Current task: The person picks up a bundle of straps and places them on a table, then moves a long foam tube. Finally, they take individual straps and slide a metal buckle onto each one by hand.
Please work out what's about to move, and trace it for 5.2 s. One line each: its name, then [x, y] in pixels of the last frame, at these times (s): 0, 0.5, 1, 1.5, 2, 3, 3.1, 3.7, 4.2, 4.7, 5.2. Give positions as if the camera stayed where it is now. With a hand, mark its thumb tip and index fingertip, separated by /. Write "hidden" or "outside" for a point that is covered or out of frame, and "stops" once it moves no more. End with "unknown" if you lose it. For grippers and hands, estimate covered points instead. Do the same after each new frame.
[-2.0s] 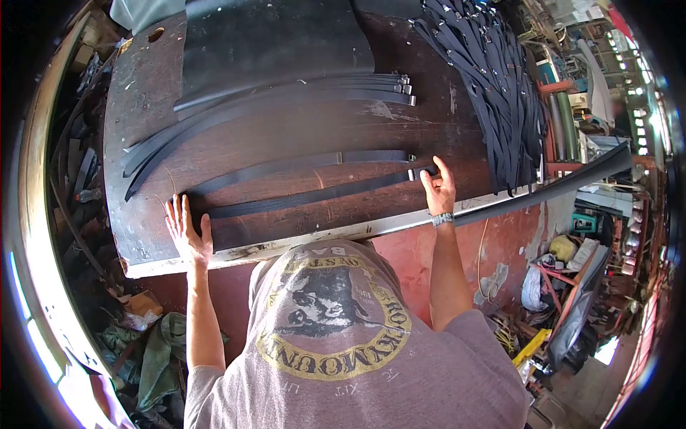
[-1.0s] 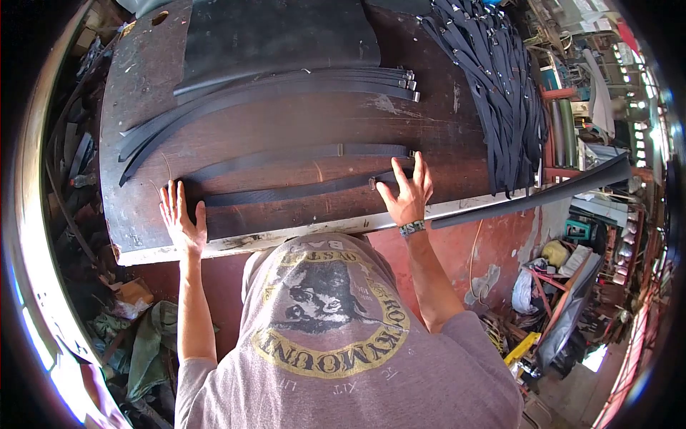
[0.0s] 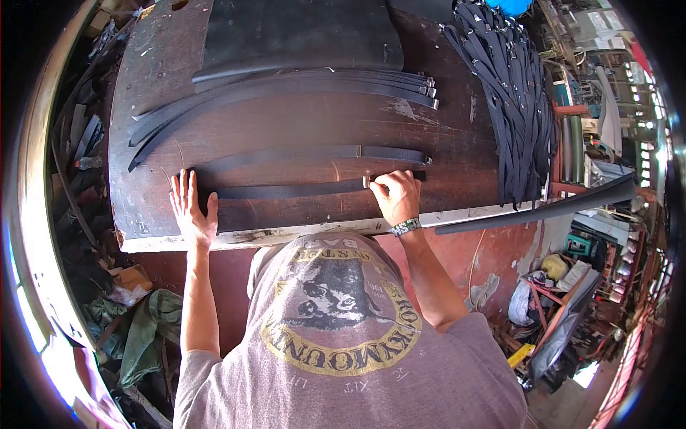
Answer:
metal slide buckle: [367, 182] [367, 180] [372, 181] [372, 181] [367, 181] [368, 180] [367, 181] [368, 181] [380, 166] [380, 166] [369, 178]
right hand: [373, 185]/[378, 185] [368, 182]/[378, 183] [373, 180]/[377, 181] [375, 181]/[378, 180] [368, 182]/[375, 180] [371, 182]/[377, 181] [372, 183]/[377, 180] [374, 188]/[375, 174] [384, 171]/[382, 173] [384, 171]/[381, 172] [377, 185]/[378, 174]

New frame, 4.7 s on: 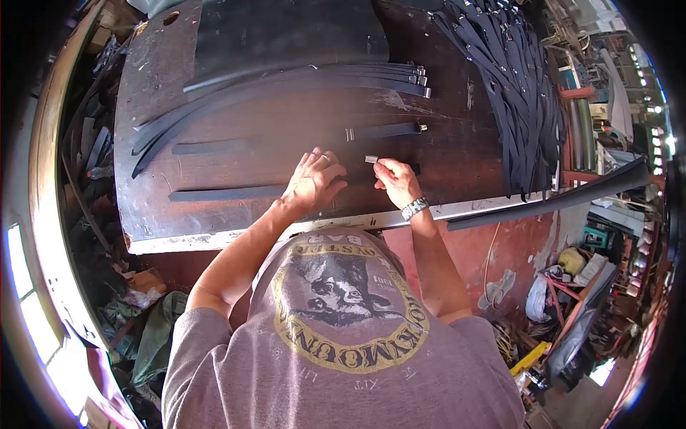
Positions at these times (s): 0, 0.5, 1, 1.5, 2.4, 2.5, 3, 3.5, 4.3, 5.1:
black strap: [285, 191] [281, 190] [293, 191] stops
metal slide buckle: [371, 160] [359, 172] stops
left hand: [341, 181]/[341, 170] [338, 172]/[340, 156] [354, 185]/[355, 164] [353, 188]/[353, 169] [354, 184]/[358, 168] [353, 184]/[357, 169] [355, 184]/[359, 169] [358, 184]/[361, 167] [350, 183]/[352, 167] [356, 179]/[348, 167]
right hand: [375, 165]/[373, 166] [368, 179]/[368, 168] stops

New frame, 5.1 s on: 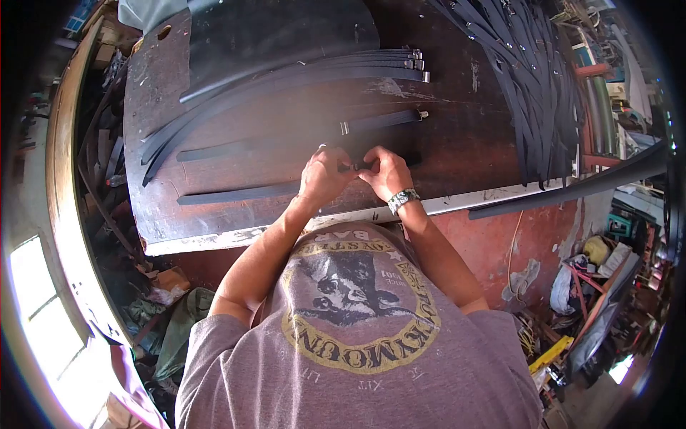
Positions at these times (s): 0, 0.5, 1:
right hand: [362, 173]/[370, 161] [390, 170]/[395, 161] [412, 169]/[416, 167]

